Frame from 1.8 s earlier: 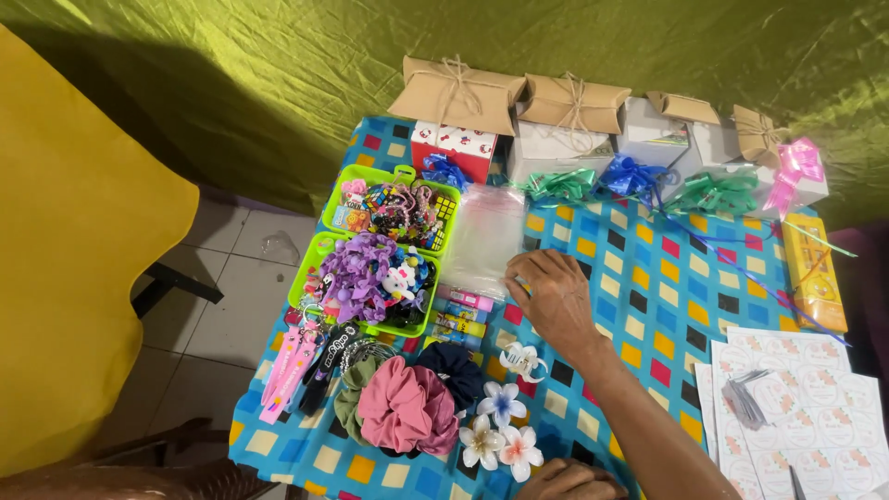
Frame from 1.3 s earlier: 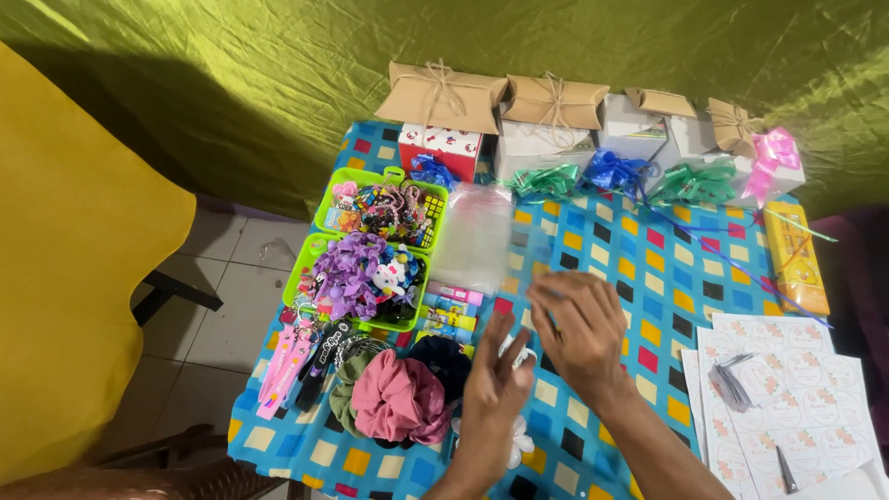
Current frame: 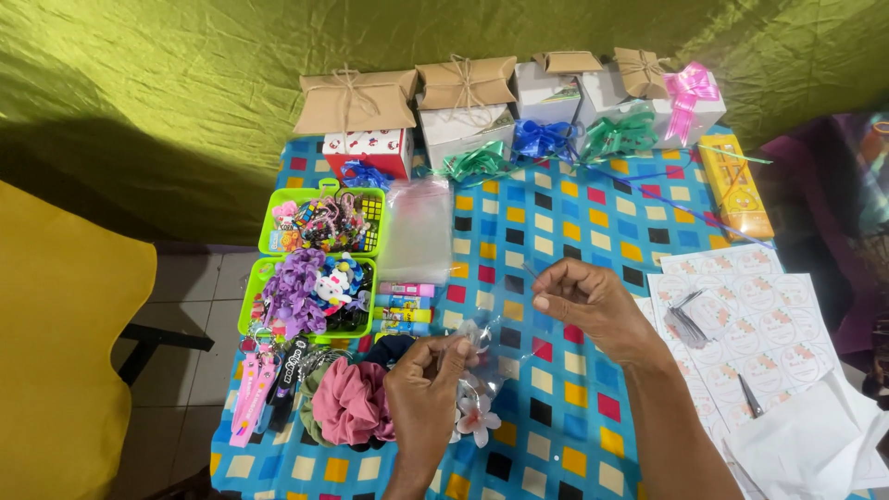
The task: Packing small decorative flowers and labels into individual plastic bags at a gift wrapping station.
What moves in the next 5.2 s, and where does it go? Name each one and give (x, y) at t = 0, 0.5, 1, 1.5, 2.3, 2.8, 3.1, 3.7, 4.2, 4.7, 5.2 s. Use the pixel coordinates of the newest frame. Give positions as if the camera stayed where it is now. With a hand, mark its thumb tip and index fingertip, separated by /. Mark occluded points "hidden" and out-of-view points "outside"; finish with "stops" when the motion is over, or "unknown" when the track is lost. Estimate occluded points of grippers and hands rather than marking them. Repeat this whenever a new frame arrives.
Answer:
clear plastic bag: (506, 319) (506, 256) (507, 248) (495, 306) (480, 386) (475, 353) (494, 351) (546, 366) (545, 358) (552, 352) (551, 345)
white and yellow flower clip: (475, 336) (475, 336) (475, 336) (475, 336) (475, 336) (462, 324) (508, 260) (572, 284) (564, 298) (561, 339) (549, 340)
left hand: (465, 345)/(467, 338) (455, 269)/(452, 254) (441, 278)/(458, 267) (454, 312)/(444, 268) (495, 390)/(537, 357) (477, 392)/(489, 308) (499, 383)/(510, 295) (540, 395)/(558, 347) (542, 371)/(566, 329) (551, 367)/(587, 344) (546, 357)/(582, 346)
right hand: (534, 300)/(536, 294) (558, 231)/(549, 223) (556, 241)/(551, 245) (531, 292)/(516, 313) (505, 343)/(493, 364) (463, 337)/(455, 325) (509, 278)/(497, 238) (589, 286)/(588, 267) (584, 302)/(584, 294) (566, 335)/(554, 322) (550, 327)/(555, 320)

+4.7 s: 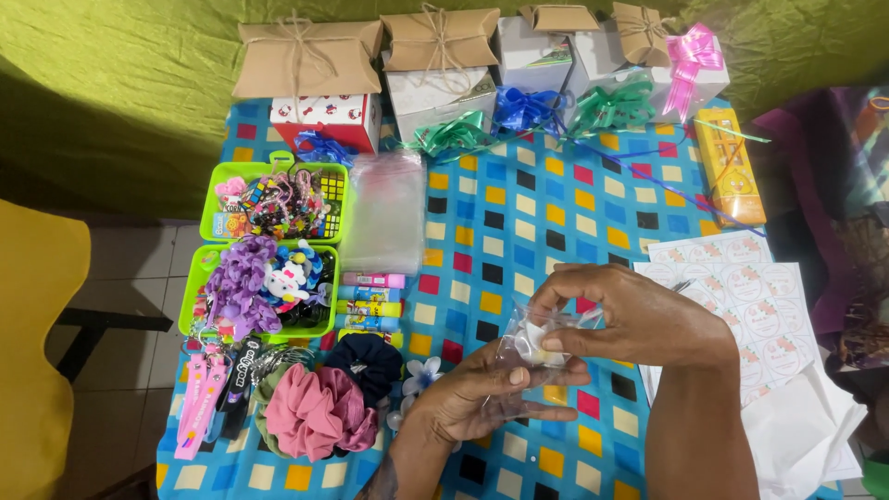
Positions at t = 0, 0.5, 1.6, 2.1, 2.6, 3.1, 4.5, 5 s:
clear plastic bag: (532, 358) (531, 350) (526, 367) (530, 349) (519, 316) (528, 305) (550, 323) (538, 329)
white and yellow flower clip: (542, 343) (527, 342) (519, 383) (518, 366) (500, 338) (504, 333) (522, 347) (523, 349)
small floral paper label: hidden hidden hidden hidden hidden hidden (684, 280) (563, 330)
left hand: (531, 374)/(569, 344) (525, 363)/(564, 347) (525, 356)/(544, 341) (458, 318)/(535, 306) (493, 332)/(491, 301) (497, 330)/(492, 312) (507, 339)/(502, 316) (513, 338)/(509, 314)
right hand: (548, 339)/(534, 323) (530, 330)/(535, 320) (527, 349)/(535, 355) (542, 308)/(548, 320) (527, 290)/(528, 306) (568, 275)/(558, 280) (704, 280)/(702, 270) (577, 340)/(567, 321)

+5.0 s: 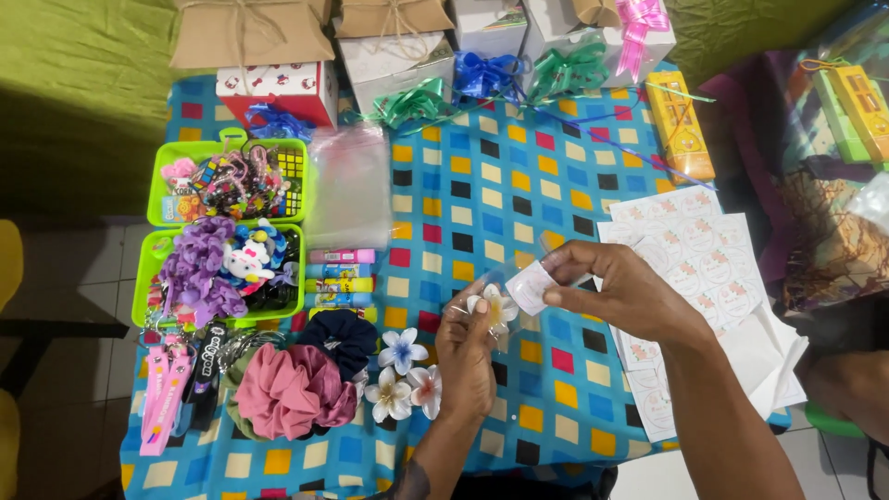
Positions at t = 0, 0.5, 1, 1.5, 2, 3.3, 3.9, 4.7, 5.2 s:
clear plastic bag: (507, 292) (496, 298) (494, 301) (499, 299) (504, 297) (501, 281) (493, 271) (483, 283) (503, 293)
white and yellow flower clip: (493, 310) (486, 317) (482, 318) (486, 313) (491, 312) (501, 298) (495, 289) (483, 287) (508, 290)
small floral paper label: (531, 287) (514, 300) (504, 307) (499, 312) (500, 313) (497, 315) (492, 307) (478, 299) (507, 309)
left hand: (484, 301)/(479, 280) (472, 302)/(479, 284) (467, 303)/(478, 285) (496, 308)/(477, 279) (497, 309)/(477, 279) (480, 275)/(480, 270) (460, 265)/(439, 253) (449, 272)/(452, 257) (487, 276)/(474, 250)
right hand: (544, 296)/(534, 279) (522, 296)/(518, 290) (516, 300)/(514, 292) (517, 303)/(502, 291) (519, 293)/(507, 293) (522, 275)/(516, 265) (533, 261)/(540, 256) (524, 268)/(517, 258) (548, 262)/(540, 267)

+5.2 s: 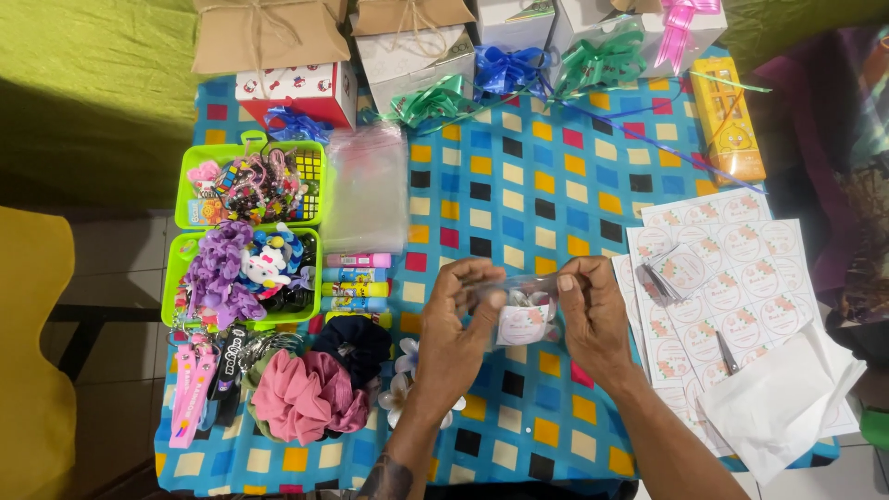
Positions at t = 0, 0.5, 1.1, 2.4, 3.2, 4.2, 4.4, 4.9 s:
clear plastic bag: (520, 307) (521, 293) (519, 287) (447, 148) stops
white and yellow flower clip: (525, 304) (528, 293) (527, 289) (453, 142) stops
small floral paper label: (522, 325) (517, 306) (516, 297) (439, 144) stops
left hand: (501, 292)/(489, 263) (529, 324)/(488, 255) (530, 315)/(503, 289) (542, 350)/(530, 298) (550, 356)/(541, 325) (535, 342)/(542, 338) (541, 353)/(548, 330) (478, 363)/(472, 328)
right hand: (570, 274)/(561, 278) (529, 312)/(553, 244) (533, 314)/(539, 254) (459, 143)/(472, 135) (478, 232)/(477, 224) (485, 230)/(483, 224) (422, 243)/(421, 231) (397, 219)/(409, 221)

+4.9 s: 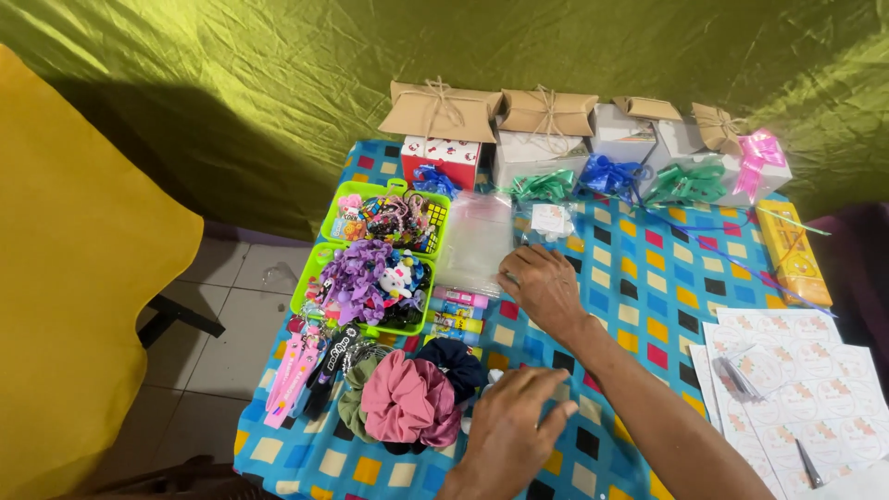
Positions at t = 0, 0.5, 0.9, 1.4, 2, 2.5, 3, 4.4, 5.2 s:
clear plastic bag: (476, 244) (528, 325) (572, 390) (577, 423) (597, 440) (551, 427) (558, 420) (598, 407) (591, 383)
white and blue flower clip: (504, 386) (504, 386) (504, 386) (504, 386) (504, 386) hidden hidden (599, 359) (598, 394)
left hand: (572, 403)/(566, 371) (466, 327)/(513, 310) (560, 383)/(577, 381) (574, 408)/(580, 408) (605, 416)/(585, 349) (549, 393)/(548, 385) (544, 371)/(551, 377) (554, 323)/(554, 331) (584, 326)/(580, 301)
right hand: (499, 271)/(509, 275) (542, 347)/(548, 343) (595, 366)/(607, 312) (596, 372)/(596, 380) (617, 411)/(626, 429) (591, 347)/(567, 348) (514, 395)/(535, 384) (592, 326)/(577, 321) (596, 352)/(591, 348)

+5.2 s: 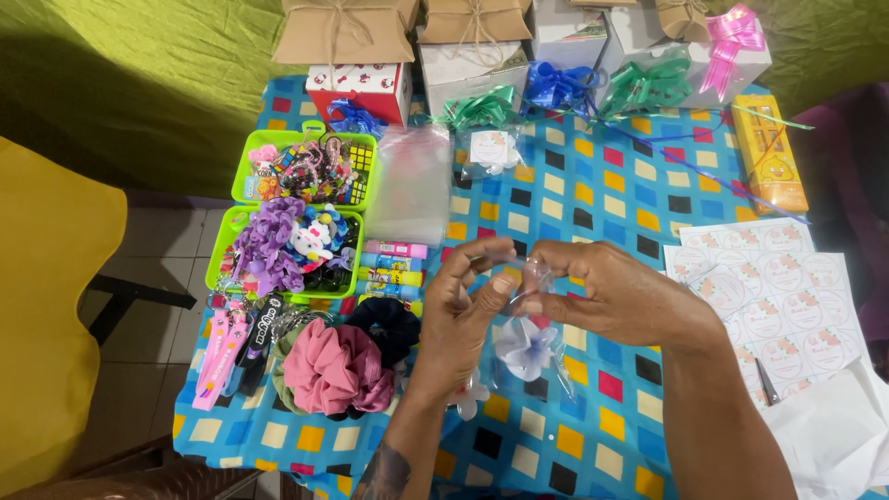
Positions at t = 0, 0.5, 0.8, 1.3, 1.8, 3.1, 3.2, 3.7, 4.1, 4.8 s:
clear plastic bag: (525, 333) (532, 317) (529, 311) (543, 294) (595, 330) (586, 358) (582, 356) (582, 360) (587, 353) (594, 351)
white and blue flower clip: (526, 347) (518, 333) (510, 329) (516, 327) (563, 358) (574, 378) stops
small floral paper label: hidden hidden hidden hidden (719, 294) (597, 358) (592, 354) (603, 358) (603, 354) (659, 264)
left hand: (508, 274)/(506, 244) (538, 347)/(534, 312) (528, 345)/(519, 300) (513, 327)/(512, 302) (573, 364)/(568, 333) (577, 377)/(574, 332) (581, 395)/(570, 330) (577, 392)/(566, 337) stops
right hand: (525, 301)/(523, 296) (531, 308)/(528, 294) (549, 299)/(548, 269) (594, 255)/(595, 241) (726, 290)/(745, 276) (604, 357)/(603, 358) (600, 349)/(602, 354) (603, 347)/(597, 356) (606, 345)/(600, 351) (660, 259)/(677, 260)

